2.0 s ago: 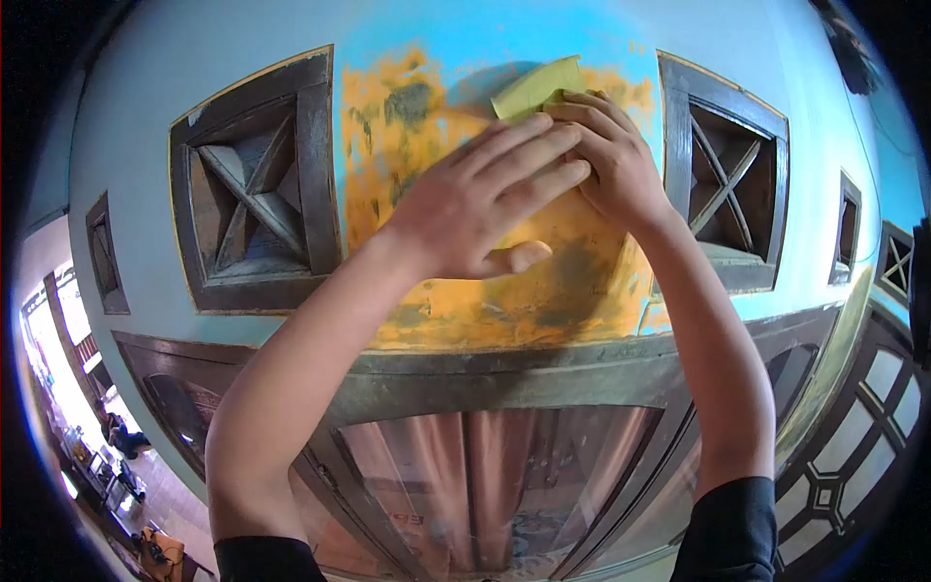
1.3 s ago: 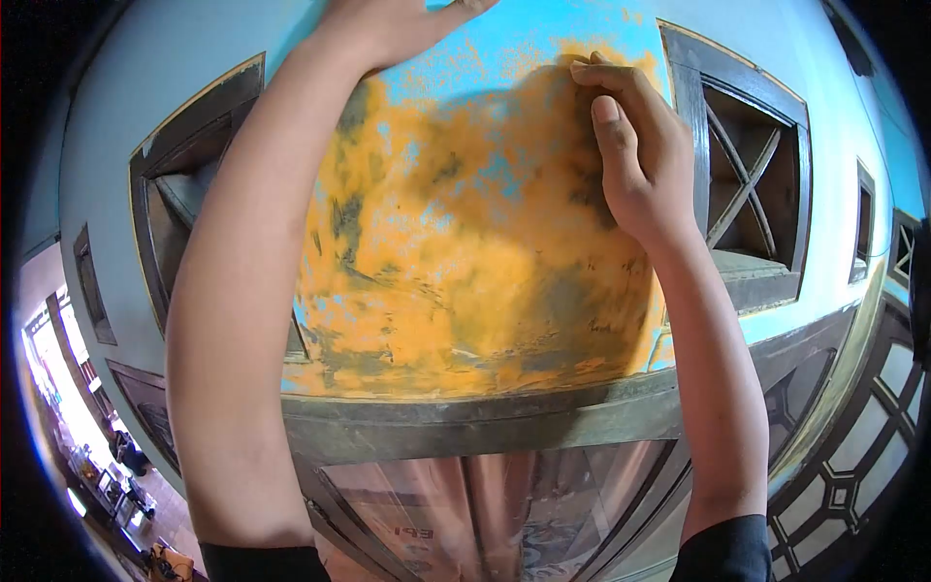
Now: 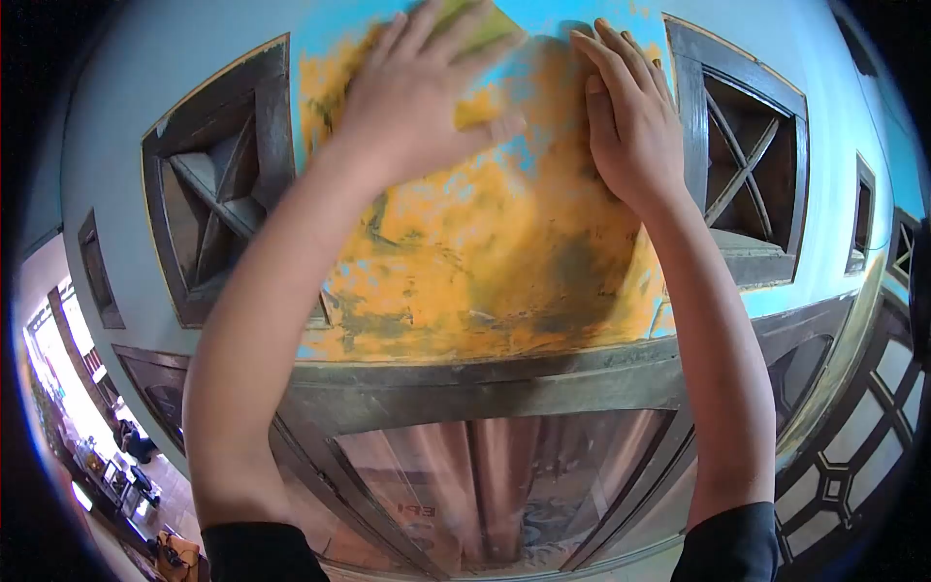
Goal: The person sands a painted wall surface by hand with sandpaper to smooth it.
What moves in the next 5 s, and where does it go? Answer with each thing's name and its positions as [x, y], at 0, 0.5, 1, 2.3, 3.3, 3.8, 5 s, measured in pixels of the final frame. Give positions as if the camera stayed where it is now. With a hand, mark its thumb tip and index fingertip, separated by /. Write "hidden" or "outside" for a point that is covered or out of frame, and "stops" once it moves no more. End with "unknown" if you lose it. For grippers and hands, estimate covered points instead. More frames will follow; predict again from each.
yellow-green folded sandpaper: [473, 32] [434, 131] [402, 285] [298, 338] [320, 341] [332, 343] [389, 327]
left hand: [519, 104]/[498, 7] [486, 206]/[495, 131] [480, 346]/[452, 279] [372, 391]/[320, 332] unknown
right hand: [593, 80]/[578, 36] [600, 125]/[598, 73] [560, 340]/[573, 288] [528, 370]/[565, 326] [563, 378]/[580, 341] [556, 375]/[579, 334] [518, 390]/[528, 359]

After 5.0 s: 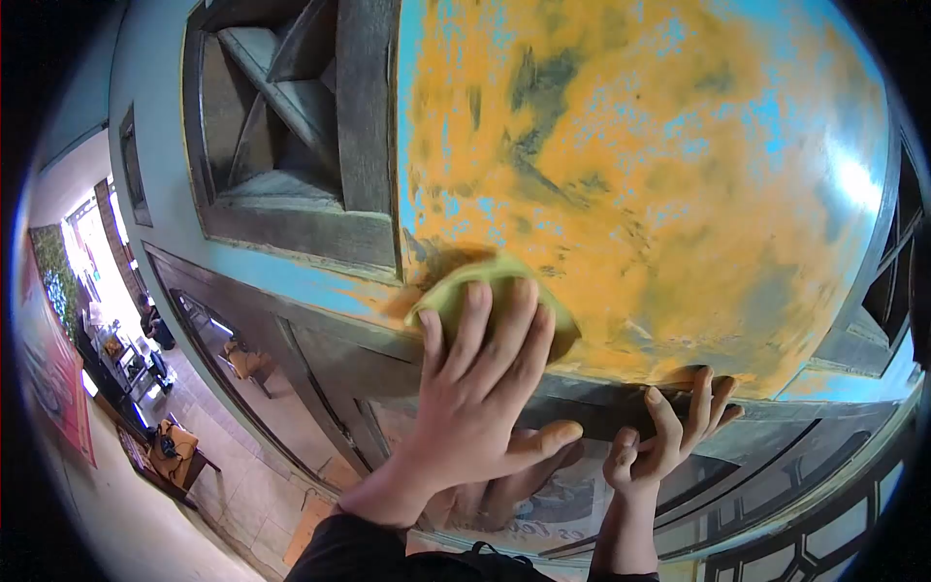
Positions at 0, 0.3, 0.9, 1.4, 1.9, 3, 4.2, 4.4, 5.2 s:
yellow-green folded sandpaper: [492, 306] [501, 283] [306, 288] [311, 293] [290, 296] [284, 280] [475, 320] [574, 334] [533, 364]
left hand: [577, 421]/[531, 301] [586, 399]/[544, 275] [404, 352]/[332, 276] [365, 340]/[342, 286] [304, 326]/[315, 309] [340, 342]/[300, 278] [516, 417]/[504, 339] [567, 419]/[591, 365] [447, 491]/[545, 285]
right hand: [630, 427]/[652, 389] [629, 431]/[651, 389] [631, 429]/[665, 383] [618, 432]/[662, 385] [613, 413]/[660, 383] [554, 403]/[607, 370] [566, 458]/[617, 411] [589, 522]/[648, 473] [505, 565]/[578, 533]

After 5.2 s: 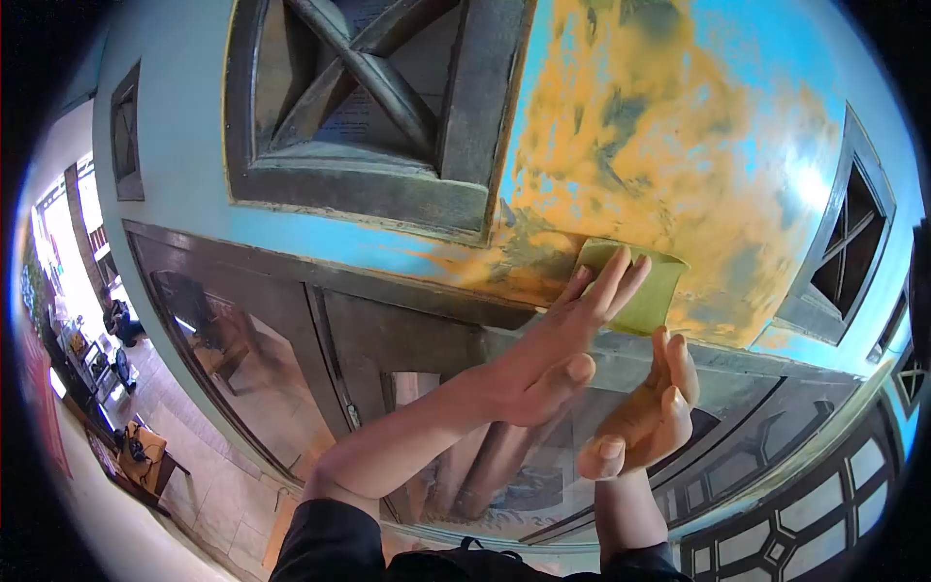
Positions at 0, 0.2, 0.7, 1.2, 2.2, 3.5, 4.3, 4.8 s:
yellow-green folded sandpaper: [631, 285] [629, 280] [641, 254] [641, 250] [613, 208] [569, 155] [580, 245] [689, 285]
left hand: [592, 379]/[618, 243] [565, 369]/[602, 236] [516, 319]/[516, 260] [513, 323]/[519, 271] [515, 331]/[516, 282] [467, 347]/[462, 296] [462, 346]/[449, 287] [467, 343]/[454, 290]
right hand: [613, 456]/[679, 389] [611, 350]/[655, 280] [569, 312]/[591, 241] [566, 305]/[592, 235] [532, 279]/[543, 208] [478, 256]/[510, 171] [496, 322]/[531, 248] [608, 314]/[662, 263]

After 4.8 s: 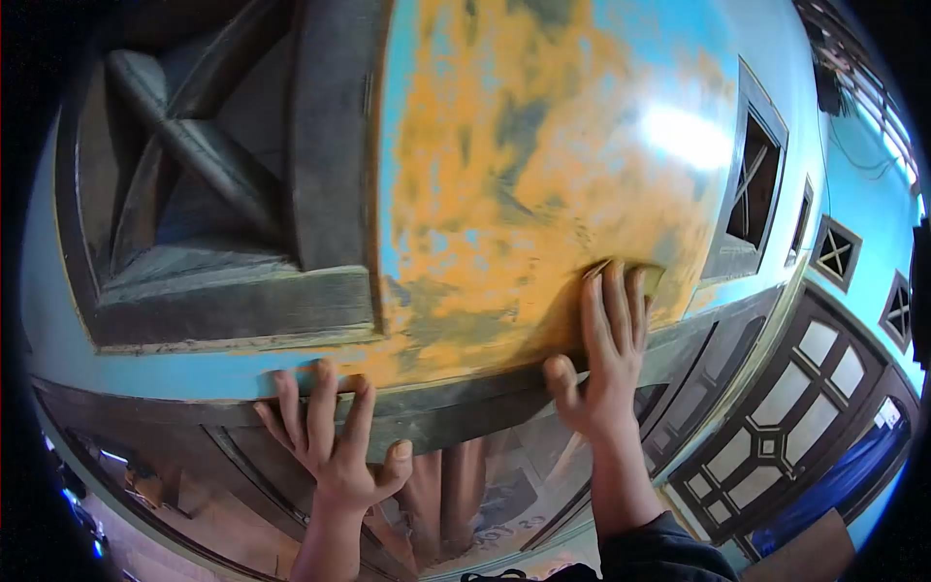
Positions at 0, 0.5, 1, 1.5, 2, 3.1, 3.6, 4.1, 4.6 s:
yellow-green folded sandpaper: [621, 294] [619, 339] [659, 320] [689, 291] [690, 293] [701, 292] [695, 301] [689, 316] [699, 283]
left hand: [401, 440]/[362, 383] [460, 428]/[411, 370] [536, 424]/[499, 369] [578, 408]/[554, 363] [620, 391]/[599, 355] [633, 371]/[625, 333] stops
right hand: [541, 354]/[584, 279] [554, 394]/[579, 333] [604, 364]/[630, 310] [641, 336]/[667, 281] [652, 338]/[672, 284] [670, 328]/[683, 282] [662, 343]/[675, 295] [656, 353]/[671, 307] [668, 324]/[682, 277]

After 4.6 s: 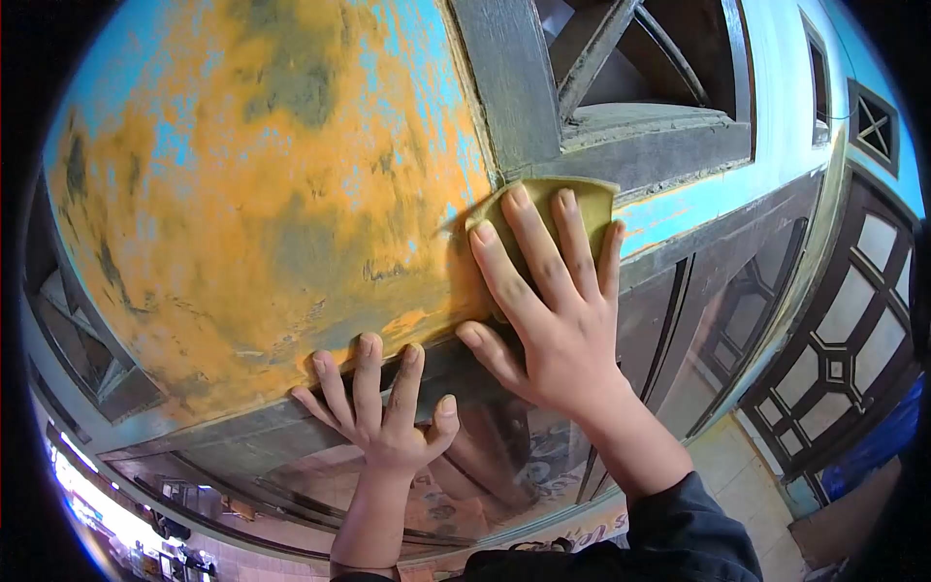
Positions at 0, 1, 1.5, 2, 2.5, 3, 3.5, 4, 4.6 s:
yellow-green folded sandpaper: [541, 227] [522, 311] [510, 278] [472, 304] [411, 325] [314, 311] [324, 325] [300, 219] [293, 93]
left hand: [443, 396]/[412, 344] [443, 397]/[410, 343] [440, 396]/[413, 344] [329, 418]/[289, 371] [291, 410]/[245, 363] [221, 371]/[173, 312] [223, 376]/[175, 318] [201, 335]/[141, 263] [148, 230]/[106, 159]
right hand: [466, 325]/[476, 235] [459, 377]/[461, 303] [438, 363]/[440, 275] [412, 390]/[404, 310] [374, 408]/[353, 335] [304, 398]/[262, 325] [311, 401]/[271, 335] [288, 328]/[250, 236] [278, 250]/[244, 133]

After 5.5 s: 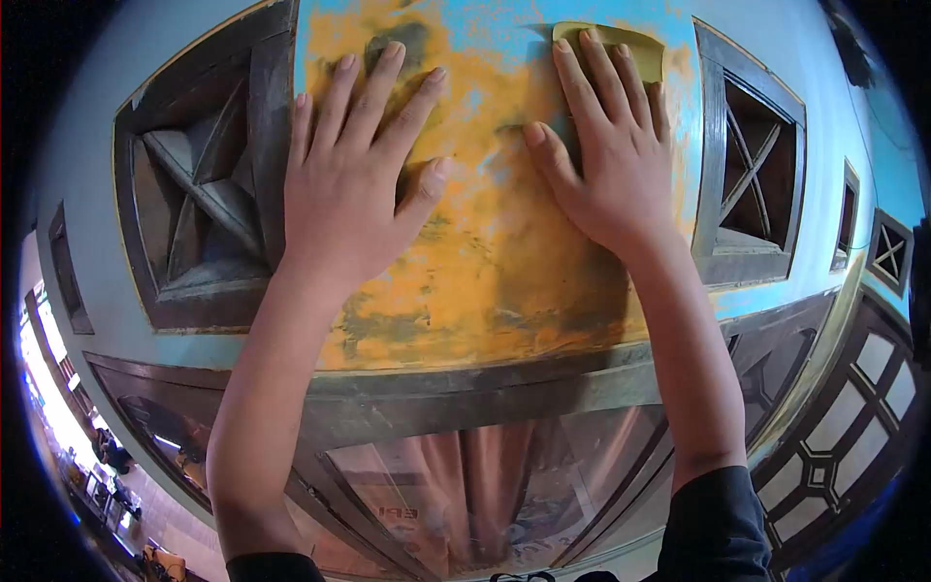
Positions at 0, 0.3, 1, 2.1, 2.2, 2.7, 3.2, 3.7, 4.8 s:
yellow-green folded sandpaper: [608, 64] [577, 170] [545, 228] [569, 212] [572, 206] [566, 203] [536, 237] [558, 213] [482, 334]
left hand: [429, 157]/[437, 74] [427, 174]/[428, 90] [431, 176]/[430, 92] [426, 177]/[424, 92] stops
right hand: [534, 135]/[560, 50] [514, 262]/[527, 168] [488, 312]/[483, 235] [510, 298]/[509, 214] [518, 282]/[527, 193] [492, 278]/[510, 185] [472, 330]/[479, 242] [489, 284]/[507, 196] [465, 408]/[452, 343]

